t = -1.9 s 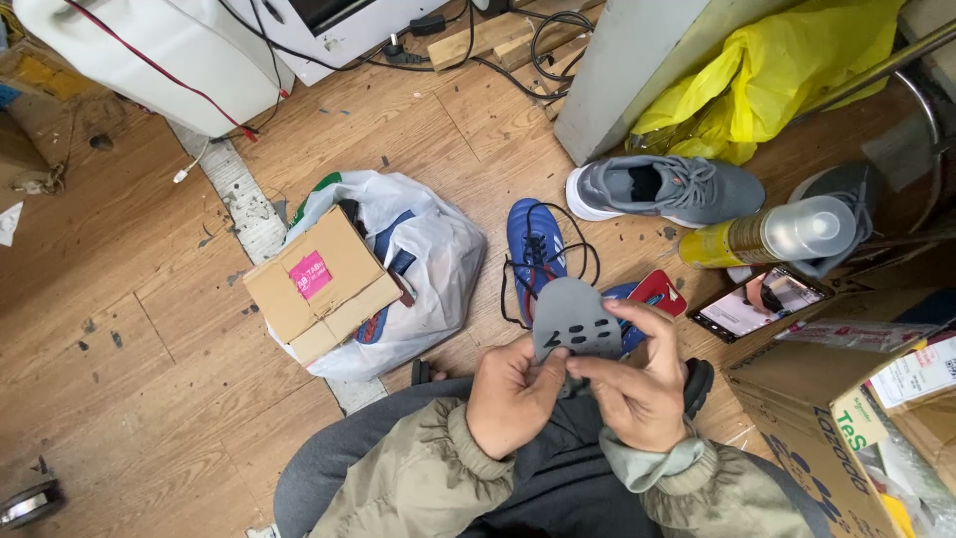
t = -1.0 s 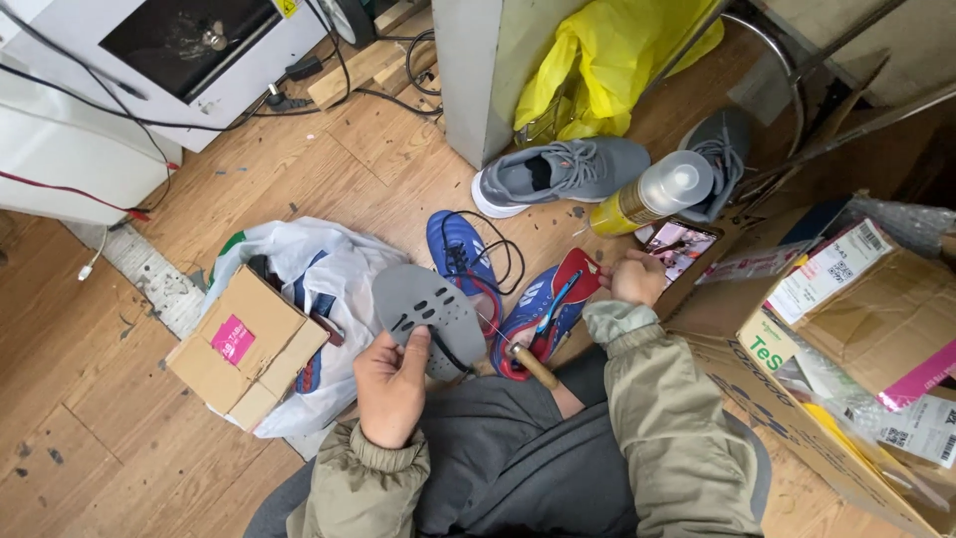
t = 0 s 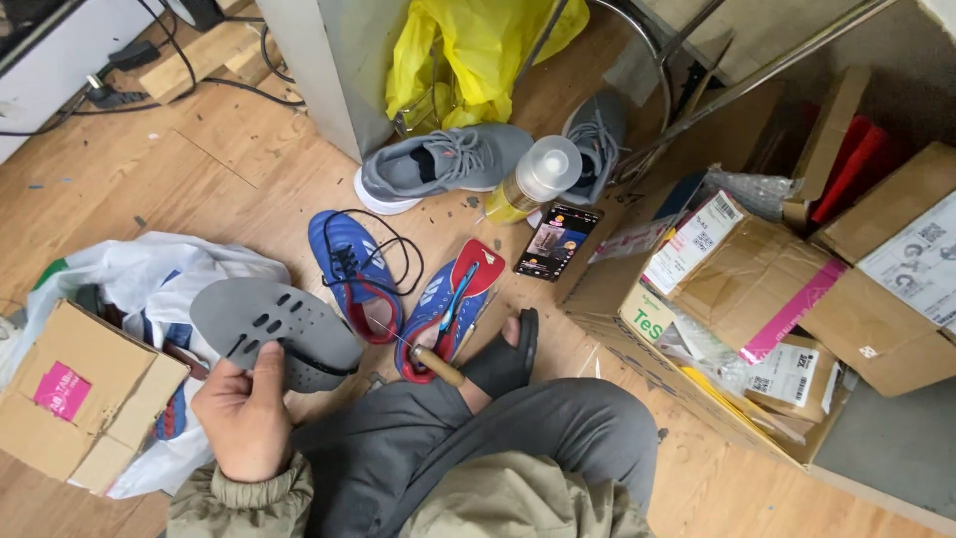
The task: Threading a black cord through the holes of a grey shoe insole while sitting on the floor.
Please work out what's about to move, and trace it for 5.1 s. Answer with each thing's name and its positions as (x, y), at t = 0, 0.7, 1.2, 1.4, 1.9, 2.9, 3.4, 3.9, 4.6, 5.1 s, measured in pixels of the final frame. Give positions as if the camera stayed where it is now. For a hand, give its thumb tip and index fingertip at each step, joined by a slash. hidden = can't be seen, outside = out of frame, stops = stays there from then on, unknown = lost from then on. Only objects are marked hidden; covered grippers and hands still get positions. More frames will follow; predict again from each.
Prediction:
grey perforated shoe insole: (281, 332) (343, 341) (343, 339) (342, 339) (346, 342) (344, 337) (346, 337) (361, 344) (369, 348) (365, 359)
black cord: (317, 363) (368, 387) (370, 384) (377, 384) (378, 383) (369, 390) (366, 395) (366, 373) (366, 387) (370, 412)
left hand: (273, 354)/(279, 361) (343, 373)/(354, 365) (343, 370)/(354, 363) (342, 372)/(354, 369) (343, 372)/(354, 372) (346, 373)/(357, 370) (347, 370)/(359, 369) (355, 370)/(366, 374) (361, 385)/(371, 379) (352, 392)/(363, 389)

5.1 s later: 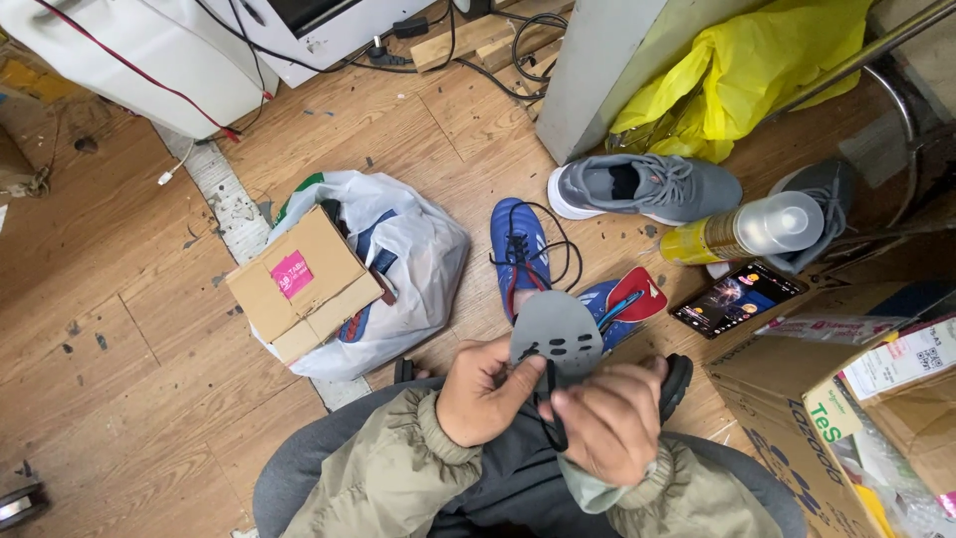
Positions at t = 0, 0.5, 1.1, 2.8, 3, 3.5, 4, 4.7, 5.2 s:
grey perforated shoe insole: (556, 341) (556, 343) (561, 349) (436, 267) (425, 261) (499, 287) (551, 313) stops
black cord: (551, 392) (552, 399) (556, 396) hidden (592, 368) (566, 385) (547, 372) (561, 351) (584, 345)
left hand: (535, 366)/(546, 368) (534, 361)/(545, 362) (541, 367)/(552, 365) (420, 267)/(424, 259) (409, 262)/(411, 251) (486, 300)/(422, 247) (525, 350)/(556, 348) (548, 358)/(549, 357) (547, 358)/(552, 351)
right hand: (549, 410)/(552, 396) (542, 432)/(548, 425) (541, 415)/(555, 409) unknown

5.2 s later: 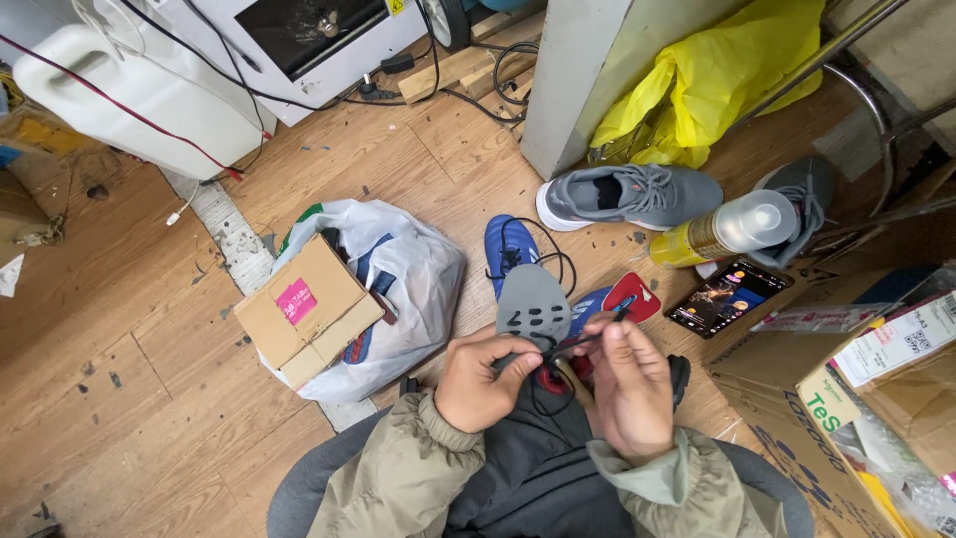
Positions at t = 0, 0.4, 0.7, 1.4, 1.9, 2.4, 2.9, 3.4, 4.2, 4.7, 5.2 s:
grey perforated shoe insole: (533, 314) (530, 313) (520, 308) (509, 314) (521, 311) (539, 321) (545, 328) (543, 350) (549, 370) (546, 357) (539, 350)
black cord: (565, 347) (574, 344) (554, 355) (533, 351) (543, 351) (546, 355) (569, 355) (564, 390) (554, 413) (556, 402) (552, 395)
left hand: (530, 362)/(535, 354) (530, 358)/(532, 350) (537, 353)/(513, 362) (517, 341)/(481, 378) (528, 347)/(502, 380) (535, 353)/(515, 309) (537, 347)/(539, 335) (546, 365)/(540, 374) (552, 380)/(542, 387) (550, 366)/(544, 374) (544, 364)/(541, 365)
right hand: (615, 333)/(592, 330) (697, 321)/(669, 313) (601, 354)/(583, 336) (575, 359)/(564, 351) (555, 365)/(543, 364) (557, 360)/(557, 358) (559, 353)/(560, 349) (580, 347)/(557, 343) (571, 324)/(563, 328) (571, 322)/(559, 316) (564, 339)/(554, 334)

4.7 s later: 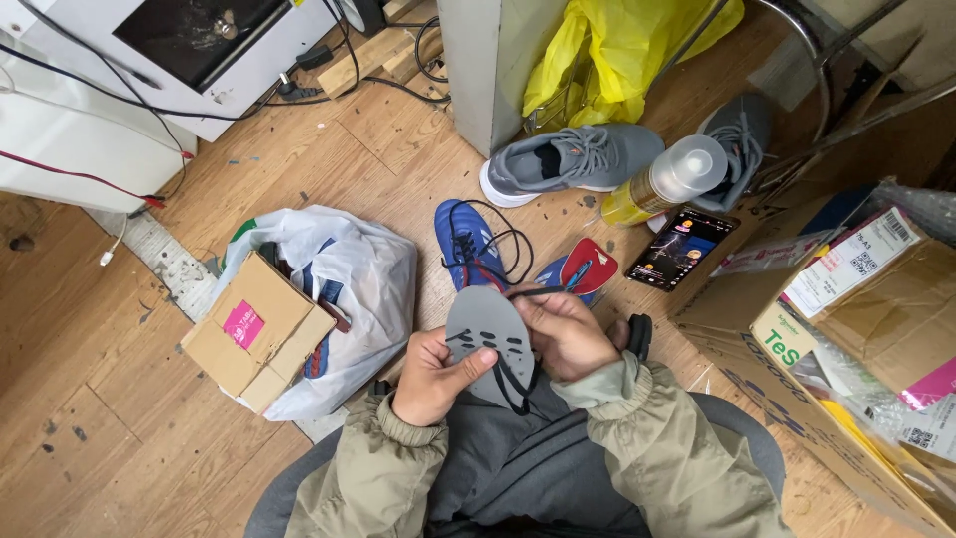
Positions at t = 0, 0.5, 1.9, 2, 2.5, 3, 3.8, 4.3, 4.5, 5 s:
grey perforated shoe insole: (490, 344) (488, 337) (475, 406) (482, 409) (481, 416) stops
black cord: (512, 386) (508, 380) (493, 362) (498, 360) (506, 364) stops
left hand: (495, 353)/(491, 361) (491, 351)/(490, 352) (485, 393)/(490, 396) (488, 395)/(492, 397) stops
right hand: (516, 304)/(506, 300) (511, 322)/(503, 319) (509, 381)/(490, 351) (507, 371)/(489, 347) (508, 368)/(498, 360) (506, 360)/(506, 359) (508, 366)/(502, 360) (513, 345)/(507, 346) (503, 361)/(501, 365) (511, 352)/(504, 338)

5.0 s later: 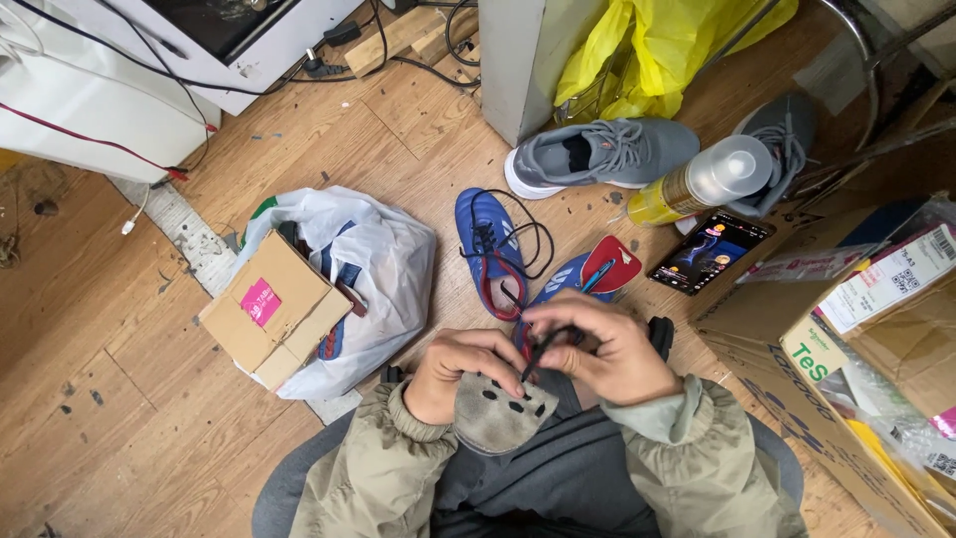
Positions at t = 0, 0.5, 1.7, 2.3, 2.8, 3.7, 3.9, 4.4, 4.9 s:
grey perforated shoe insole: (497, 412) (499, 413) (496, 412) (496, 412) (524, 353) (497, 336) (503, 338) (308, 310) (246, 315)
black cord: (535, 356) (534, 351) (534, 362) (542, 342) (578, 294) (562, 333) (556, 337) (521, 303) (521, 311)
left hand: (518, 393)/(518, 399) (520, 395)/(520, 400) (518, 391)/(518, 397) (520, 394)/(520, 398) (519, 368)/(523, 349) (503, 342)/(496, 344) (513, 341)/(505, 342) (262, 304)/(274, 286) (193, 317)/(209, 308)
right hand: (538, 347)/(530, 333) (542, 338)/(536, 338) (532, 371)/(516, 349) (563, 309)/(560, 311) (596, 274)/(592, 276) (534, 326)/(529, 326) (529, 333)/(526, 326) (741, 346)/(732, 351) unknown

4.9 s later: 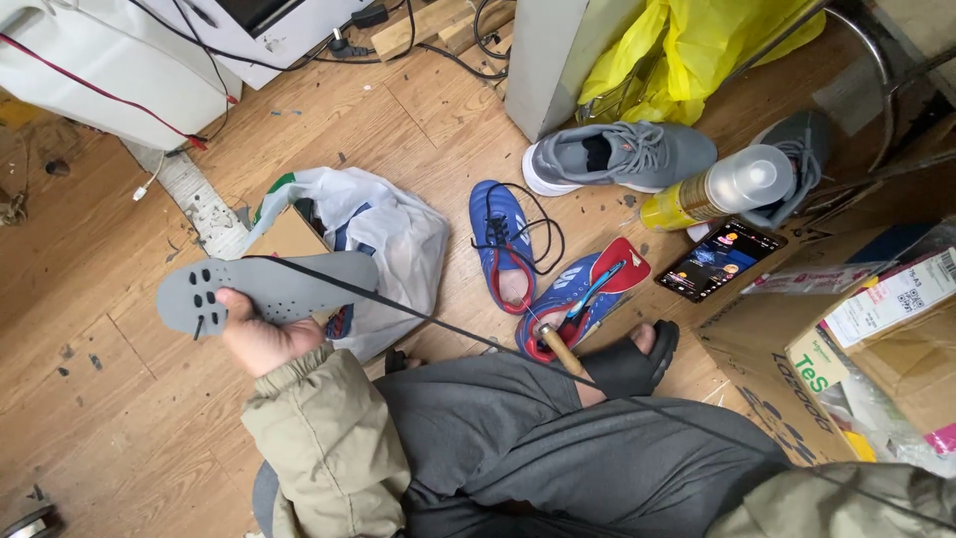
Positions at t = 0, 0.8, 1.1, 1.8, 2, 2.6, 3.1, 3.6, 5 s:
grey perforated shoe insole: (266, 290) (459, 290) (495, 307) (518, 320) (517, 318) (516, 312) (522, 317) (519, 306) (527, 319)
black cord: (551, 304) (546, 316) (539, 309) (492, 285) (489, 286) (486, 286) (495, 294) (535, 305) (543, 324)
left hand: (215, 287)/(230, 280) (443, 291)/(455, 284) (484, 299)/(492, 291) (529, 310)/(520, 311) (530, 311)/(521, 313) (526, 313)/(520, 315) (535, 319)/(529, 326) (534, 310)/(530, 316) (530, 324)/(537, 341)

